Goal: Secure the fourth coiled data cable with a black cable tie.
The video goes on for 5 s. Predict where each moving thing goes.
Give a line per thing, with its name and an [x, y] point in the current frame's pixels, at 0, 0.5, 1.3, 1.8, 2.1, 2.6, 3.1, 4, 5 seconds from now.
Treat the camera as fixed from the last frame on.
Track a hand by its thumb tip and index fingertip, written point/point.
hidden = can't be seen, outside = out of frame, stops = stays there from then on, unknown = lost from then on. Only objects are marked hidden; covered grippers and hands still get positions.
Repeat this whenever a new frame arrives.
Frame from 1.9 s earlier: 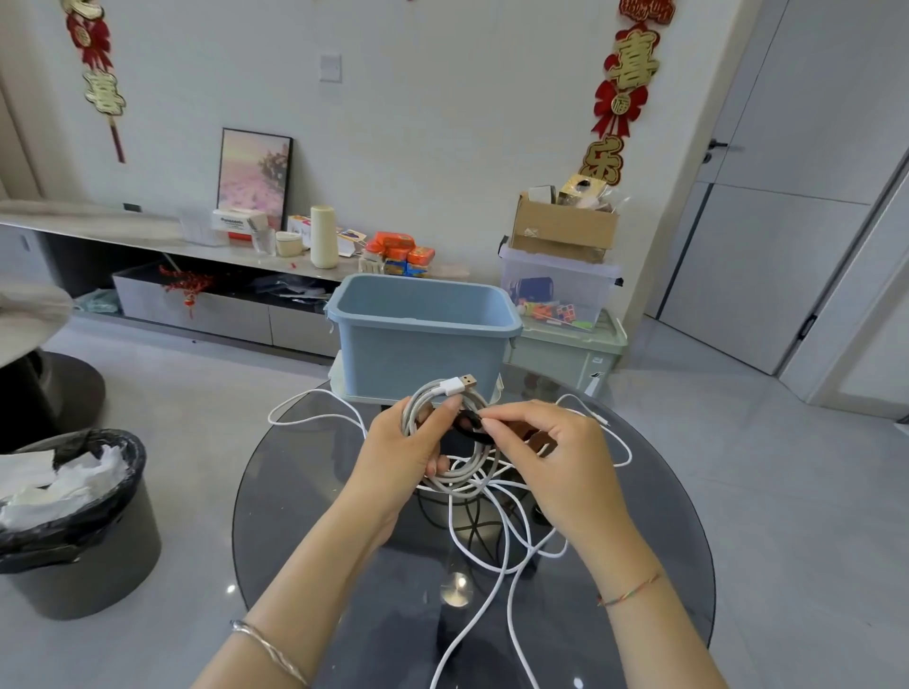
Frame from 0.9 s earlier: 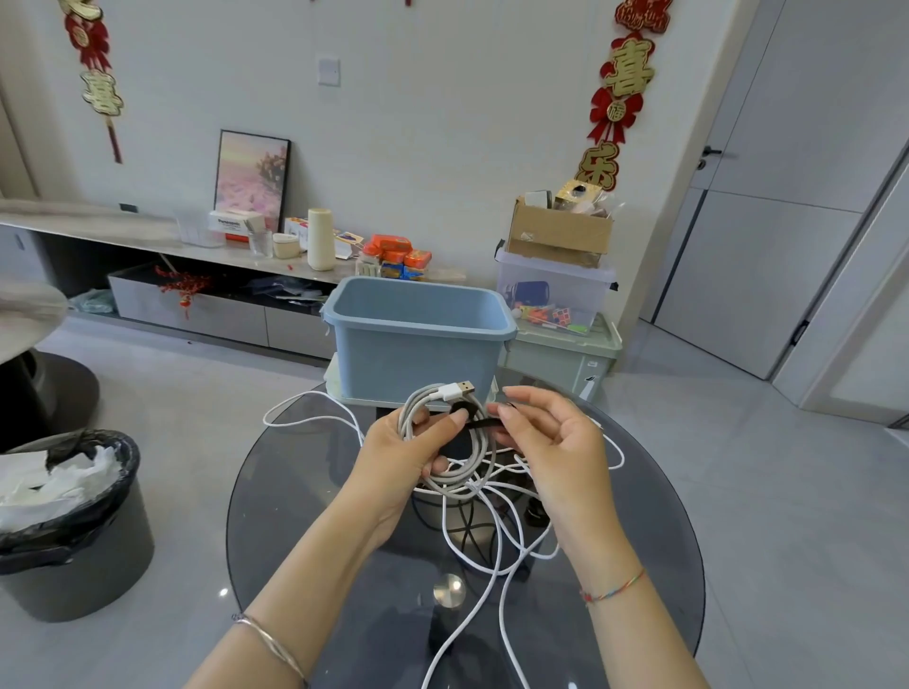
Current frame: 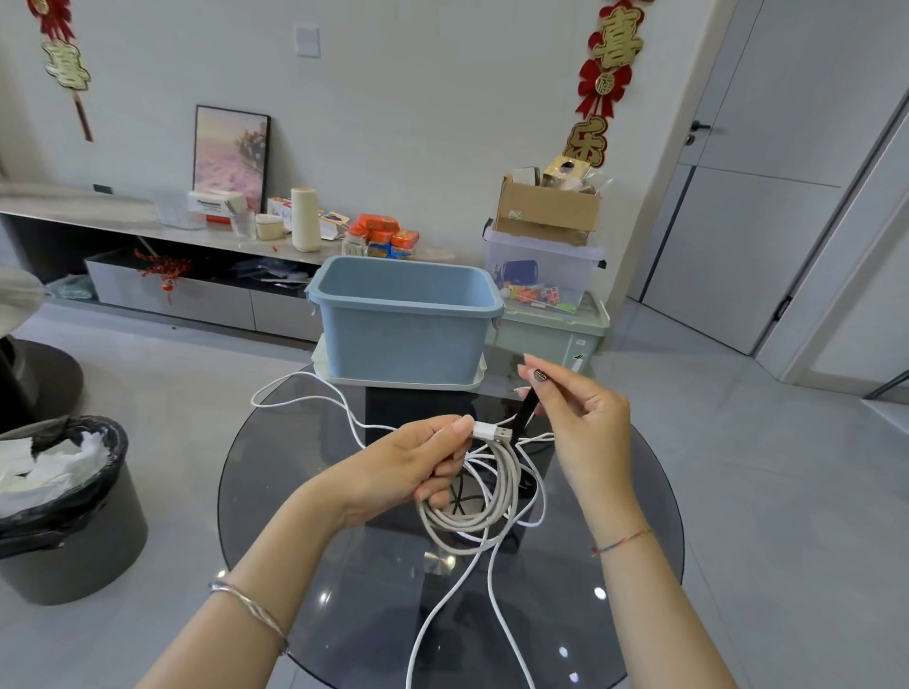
white braided USB cable: [470, 493] [462, 496] [457, 496] [448, 503] [442, 495] [449, 500] [450, 506] [437, 489] [445, 495]
black cable tie: [524, 413] [485, 419] [478, 418] [469, 440] [452, 423] [462, 432] [466, 438] [437, 431] [454, 431]
left hand: [476, 418]/[450, 458] [477, 429]/[476, 462] [474, 433]/[457, 458] [463, 421]/[474, 453] [447, 410]/[468, 439] [457, 411]/[477, 451] [462, 425]/[485, 448] [441, 406]/[438, 426] [451, 417]/[460, 437]
right hand: [533, 378]/[527, 357] [491, 387]/[476, 370] [483, 391]/[464, 379] [472, 398]/[455, 381] [460, 426]/[461, 418] [465, 426]/[465, 421] [472, 416]/[466, 408] [446, 431]/[438, 416] [443, 444]/[444, 412]

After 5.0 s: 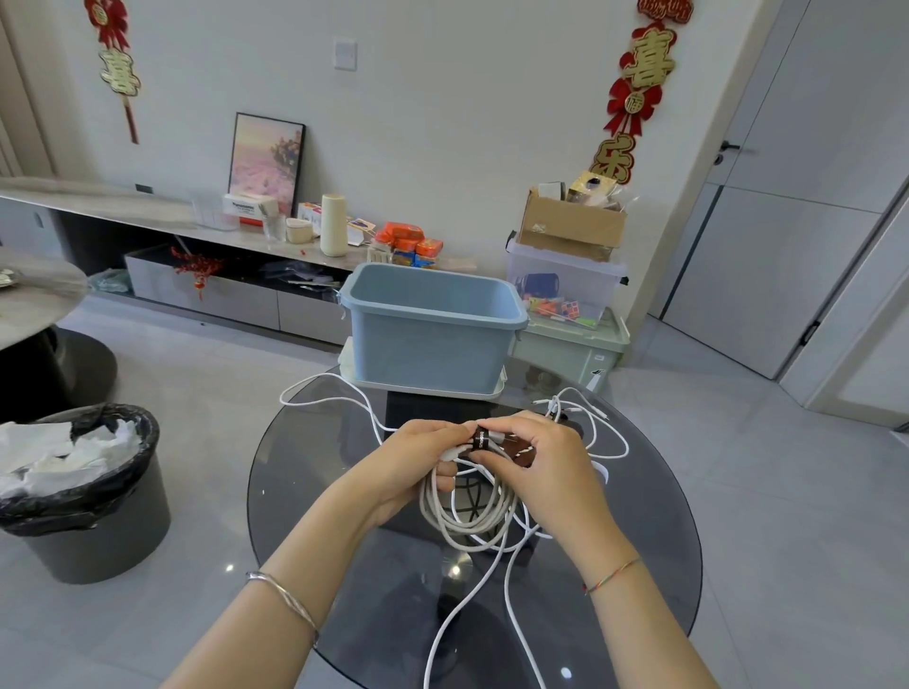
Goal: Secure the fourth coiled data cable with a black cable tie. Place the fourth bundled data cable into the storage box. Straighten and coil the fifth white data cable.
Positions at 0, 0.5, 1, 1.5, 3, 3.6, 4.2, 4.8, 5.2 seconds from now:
white braided USB cable: [469, 500] [490, 383] [453, 262] [427, 330] hidden hidden hidden hidden hidden
black cable tie: [480, 439] [512, 348] [473, 249] [445, 322] hidden hidden hidden hidden hidden
white data cable: [508, 565] [508, 565] [508, 565] hidden [547, 445] [575, 256] [526, 251] [546, 213] [505, 268]
left hand: [477, 425]/[485, 445] [475, 373]/[480, 363] [441, 250]/[438, 251] [415, 325]/[412, 321] [503, 414]/[493, 370] [524, 224]/[512, 210] [500, 194]/[500, 199] [541, 152]/[541, 152] [438, 236]/[430, 250]
right hand: [469, 451]/[470, 420] [499, 357]/[505, 354] [469, 253]/[485, 267] [442, 330]/[457, 329] [554, 356]/[550, 359] [610, 92]/[599, 103] [554, 188]/[551, 194] [549, 282]/[583, 244] [635, 276]/[639, 276]

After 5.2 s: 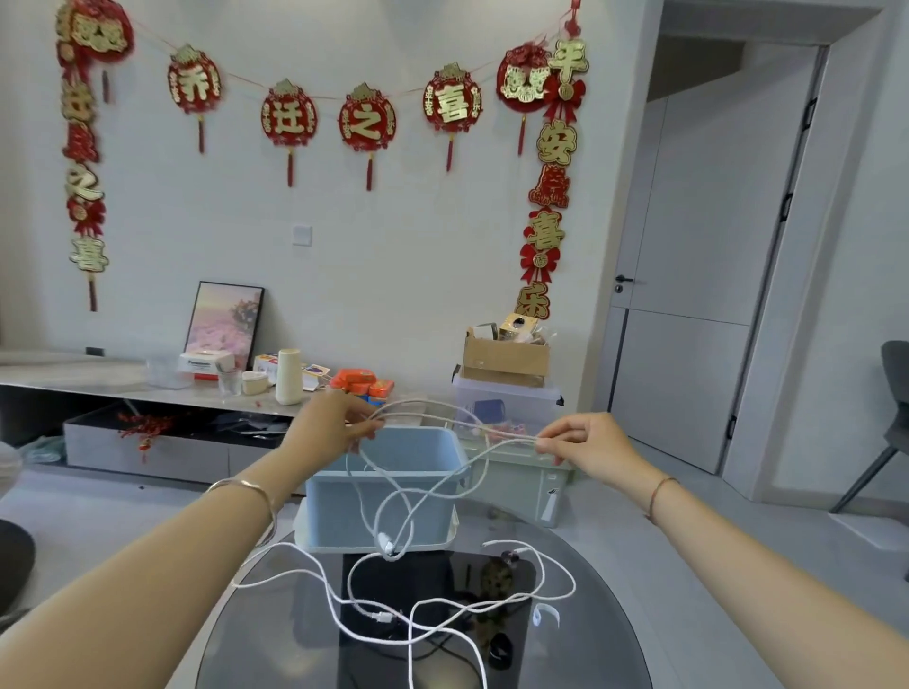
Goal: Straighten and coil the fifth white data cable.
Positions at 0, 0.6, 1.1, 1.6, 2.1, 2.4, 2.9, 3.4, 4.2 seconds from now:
white data cable: [426, 469] [428, 476] [435, 505] [442, 513] [456, 521] [458, 515] [425, 505] [441, 533] [450, 510]
left hand: [380, 423]/[374, 437] [440, 372]/[438, 377] [436, 384]/[441, 393] [406, 370]/[415, 384] [396, 384]/[406, 410] [383, 360]/[381, 384] [411, 299]/[428, 301] [402, 342]/[419, 345] [403, 293]/[434, 291]
right hand: [534, 445]/[537, 445] [449, 417]/[458, 407] [437, 433]/[430, 432] [453, 454]/[472, 444] [488, 376]/[475, 389] [475, 404]/[474, 404] [405, 421]/[408, 433] [411, 413]/[422, 428] [435, 415]/[420, 456]

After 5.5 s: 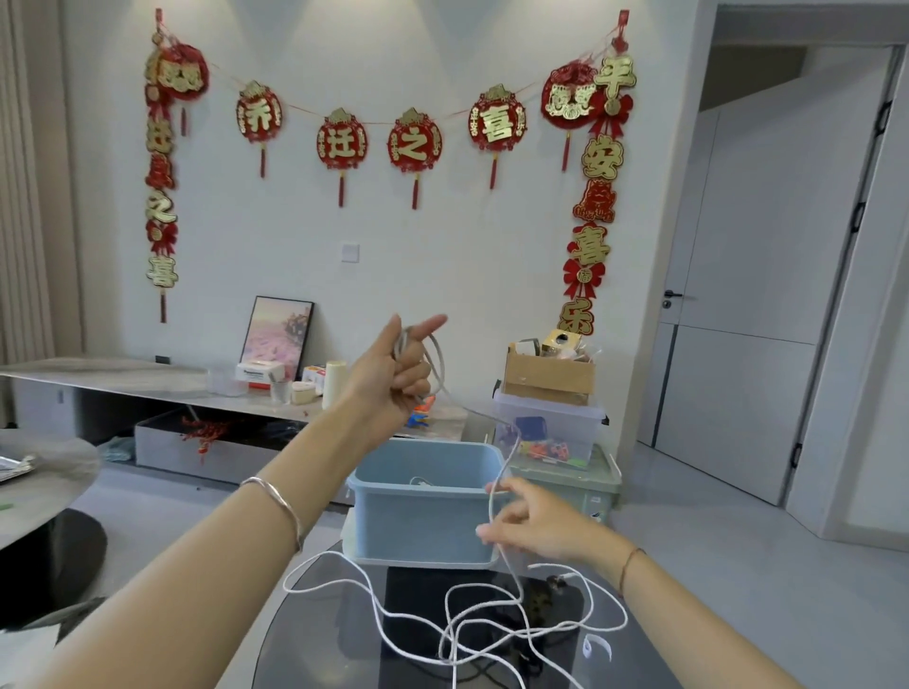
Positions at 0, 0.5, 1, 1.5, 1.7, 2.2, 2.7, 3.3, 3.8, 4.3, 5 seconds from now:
white data cable: [497, 483] [466, 517] [489, 454] [475, 431] [430, 430] [475, 462] [484, 449] [437, 449] [487, 451] [436, 455] [490, 485]
left hand: [401, 316]/[444, 320] [426, 343]/[464, 348] [474, 416]/[479, 478] [441, 346]/[492, 349] [410, 350]/[440, 356] [493, 426]/[522, 483] [484, 384]/[514, 431] [441, 397]/[460, 437] [487, 393]/[513, 436] [410, 371]/[434, 382] [494, 422]/[501, 484]
right hand: [475, 529]/[481, 503] [472, 461]/[467, 475] [493, 402]/[514, 446] [472, 414]/[462, 463] [446, 453]/[442, 492] [498, 381]/[524, 430] [510, 387]/[522, 431] [454, 455]/[491, 490] [509, 397]/[521, 441] [450, 508]/[436, 512] [510, 404]/[520, 442]

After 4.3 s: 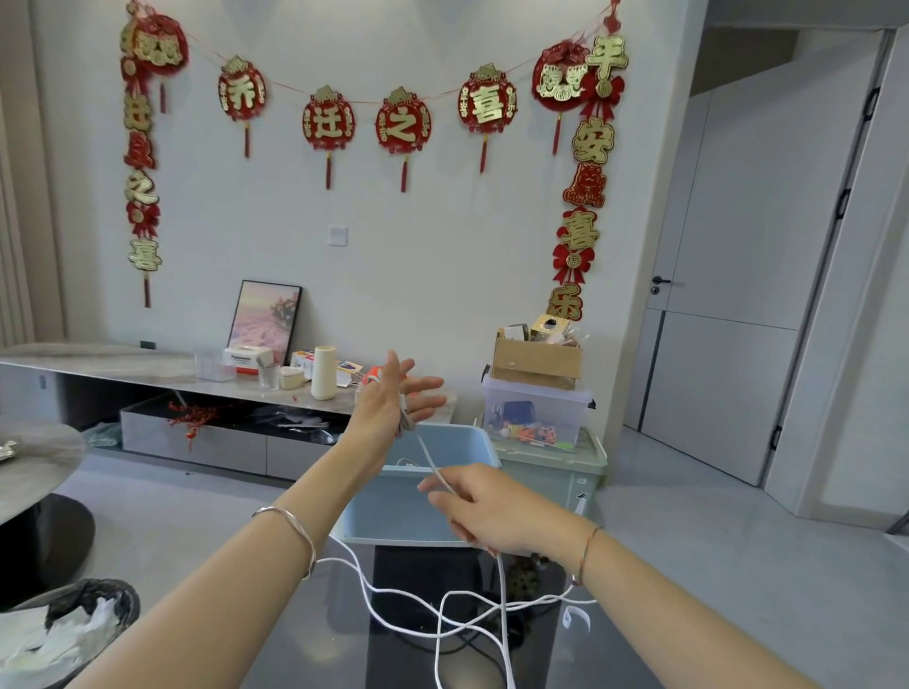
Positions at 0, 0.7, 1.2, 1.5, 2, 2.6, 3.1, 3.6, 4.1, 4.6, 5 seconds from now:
white data cable: [418, 433] [469, 461] [413, 414] [445, 448] [473, 434] [396, 415] [465, 452] [449, 425] [441, 427] [454, 439] [468, 450]
left hand: [392, 350]/[417, 362] [473, 399]/[478, 459] [408, 343]/[435, 360] [451, 397]/[469, 456] [473, 375]/[499, 408] [417, 370]/[438, 390] [478, 404]/[520, 476] [431, 373]/[467, 370] [418, 382]/[421, 408] [440, 396]/[416, 436] [450, 411]/[457, 452]
right hand: [431, 484]/[418, 488] [490, 383]/[500, 420] [429, 469]/[420, 497] [479, 383]/[488, 419] [500, 388]/[504, 433] [425, 499]/[436, 520] [494, 407]/[503, 412] [474, 438]/[458, 426] [458, 449]/[469, 451] [458, 451]/[470, 476] [478, 439]/[477, 466]

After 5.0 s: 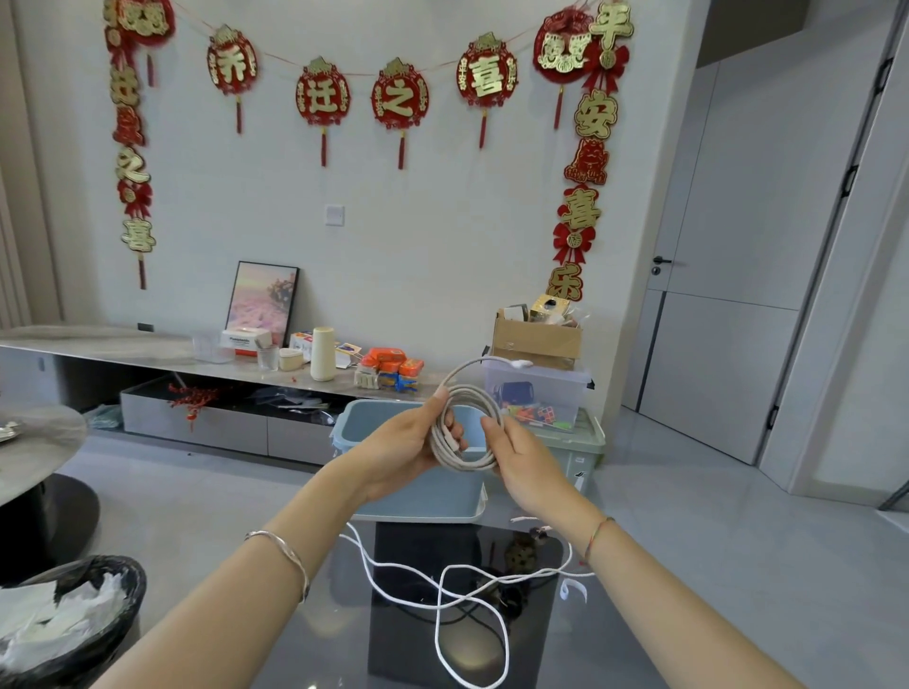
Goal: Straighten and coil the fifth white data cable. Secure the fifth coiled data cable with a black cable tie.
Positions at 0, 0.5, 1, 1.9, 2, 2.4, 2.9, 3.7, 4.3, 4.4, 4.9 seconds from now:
white data cable: [467, 426] [456, 460] [461, 489] [465, 430] [473, 439] [472, 486] [498, 549] [462, 551] [447, 557] [449, 559] [457, 567]
black cable tie: [507, 602] [507, 602] [507, 602] [507, 602] [507, 602] [507, 602] [507, 602] [514, 605] [493, 547] [483, 547] [472, 555]
left hand: [449, 388]/[456, 428] [459, 409]/[452, 446] [474, 438]/[463, 472] [430, 398]/[453, 413] [435, 406]/[462, 408] [438, 444]/[466, 461] [475, 515]/[482, 547] [442, 517]/[443, 553] [439, 529]/[439, 550] [443, 532]/[443, 551] [458, 542]/[474, 559]
right hand: [478, 416]/[477, 443] [466, 438]/[468, 457] [461, 369]/[466, 381] [477, 424]/[473, 412] [477, 434]/[469, 429] [485, 482]/[470, 466] [511, 551]/[495, 538] [521, 602]/[520, 607] [493, 543]/[490, 544] [485, 538]/[480, 540] [474, 540]/[465, 545]

